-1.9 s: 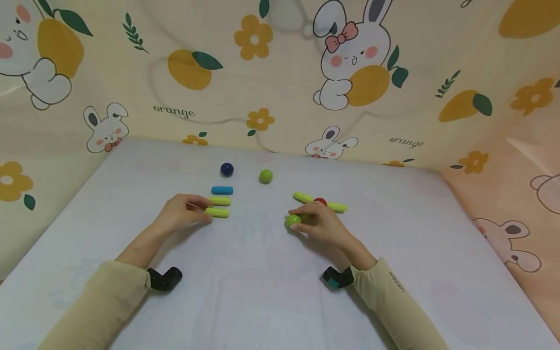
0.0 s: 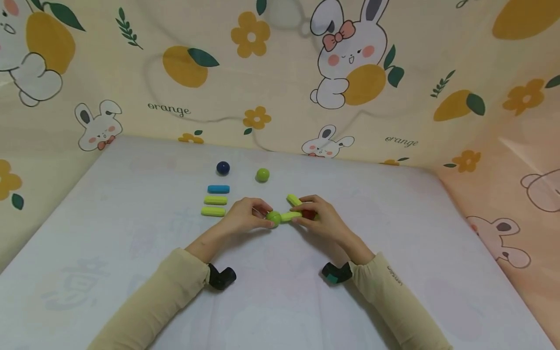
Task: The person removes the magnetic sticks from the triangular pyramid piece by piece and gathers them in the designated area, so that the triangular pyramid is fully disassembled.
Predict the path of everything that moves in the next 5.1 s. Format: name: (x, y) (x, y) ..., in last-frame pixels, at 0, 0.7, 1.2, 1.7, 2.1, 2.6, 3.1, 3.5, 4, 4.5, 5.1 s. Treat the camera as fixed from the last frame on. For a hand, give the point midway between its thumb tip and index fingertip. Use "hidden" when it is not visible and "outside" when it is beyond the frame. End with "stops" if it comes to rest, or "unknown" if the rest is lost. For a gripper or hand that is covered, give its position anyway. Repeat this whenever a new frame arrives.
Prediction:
green magnetic ball: (274, 219) (273, 216) (268, 223) (261, 202) (259, 187) stops
red magnetic ball: (308, 213) (309, 214) (312, 212) (312, 214) (314, 214) (313, 215) (313, 214) (310, 215) (294, 220) stops
yellow-green magnetic stick: (295, 202) (296, 203) (296, 204) (297, 205) (297, 205) (298, 205) (297, 205) (294, 208) (276, 218) stops
yellow-green magnetic stick: (291, 216) (291, 215) (294, 215) (295, 217) (295, 217) (295, 217) (295, 217) (294, 221) (279, 233) stops
yellow-green magnetic stick: hidden hidden hidden hidden hidden hidden (325, 215) (325, 217) (309, 219) stops
left hand: (279, 217) (279, 215) (274, 221) (268, 201) (263, 186) (266, 188) (262, 189) (264, 201) (279, 215) (278, 219) (278, 220)
right hand: (298, 216) (297, 216) (300, 213) (301, 217) (301, 217) (301, 217) (307, 213) (309, 215) (294, 221) stops

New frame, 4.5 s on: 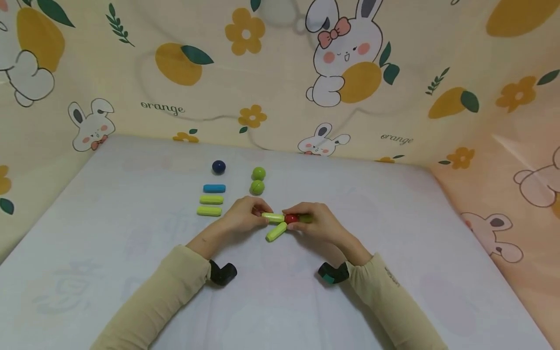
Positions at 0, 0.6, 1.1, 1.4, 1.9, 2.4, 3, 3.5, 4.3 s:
yellow-green magnetic stick: (209, 211) (209, 211) (209, 211) (209, 211) (209, 211) (209, 211) (211, 206) (212, 199) hidden
yellow-green magnetic stick: (273, 217) (273, 219) (270, 220) (256, 221) (237, 218) (212, 216) (207, 214) (211, 207) (211, 210)
left hand: (275, 218) (274, 219) (270, 220) (257, 220) (239, 219) (213, 217) (209, 214) (210, 207) (227, 198)

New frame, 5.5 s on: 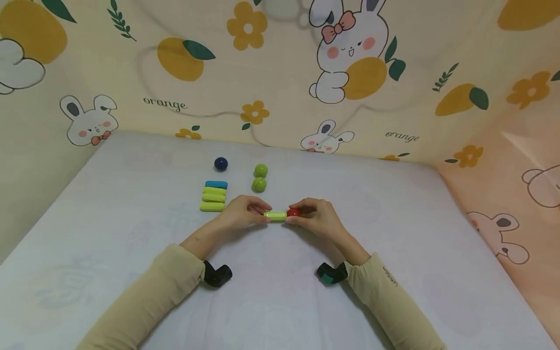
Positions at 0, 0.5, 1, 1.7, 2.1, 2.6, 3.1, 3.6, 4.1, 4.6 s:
yellow-green magnetic stick: (276, 216) (275, 218) (268, 220) (229, 216) (212, 215) (212, 214) (212, 212) (212, 213) hidden hidden
left hand: (275, 215) (276, 217) (267, 219) (229, 215) (214, 214) (213, 213) (211, 211) (211, 207) (234, 207) (247, 206)
right hand: (293, 214) (293, 216) (294, 217) (294, 216) (295, 217) (294, 217) (294, 217) (293, 216) (300, 217) (314, 223)

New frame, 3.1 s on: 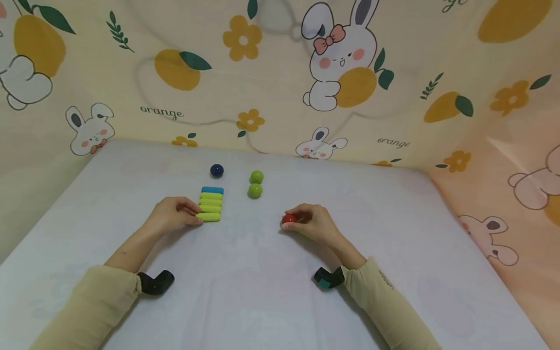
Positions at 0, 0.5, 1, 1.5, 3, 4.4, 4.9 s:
red magnetic ball: (289, 221) (288, 221) (289, 222) (288, 221) (264, 220) (272, 194) (283, 196)
yellow-green magnetic stick: hidden hidden (304, 227) (306, 228) (282, 225) (300, 226) (301, 227)
left hand: (207, 216) (207, 212) (230, 212) (243, 211) (271, 222) (280, 194) (289, 197)
right hand: (290, 221) (289, 220) (295, 222) (309, 227) (283, 225) (304, 226) (303, 227)

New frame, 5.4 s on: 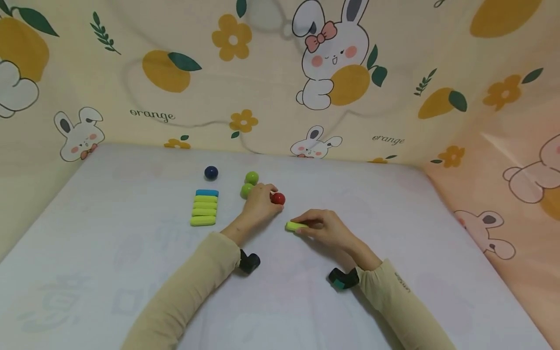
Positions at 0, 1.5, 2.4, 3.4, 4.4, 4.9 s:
yellow-green magnetic stick: (297, 227) (277, 225) (266, 226) (266, 226) (237, 227) (206, 231)
left hand: (284, 200) (253, 221) (252, 224) (268, 225) (239, 228) (209, 233)
right hand: (300, 227) (280, 224) (269, 226) (297, 227) stops

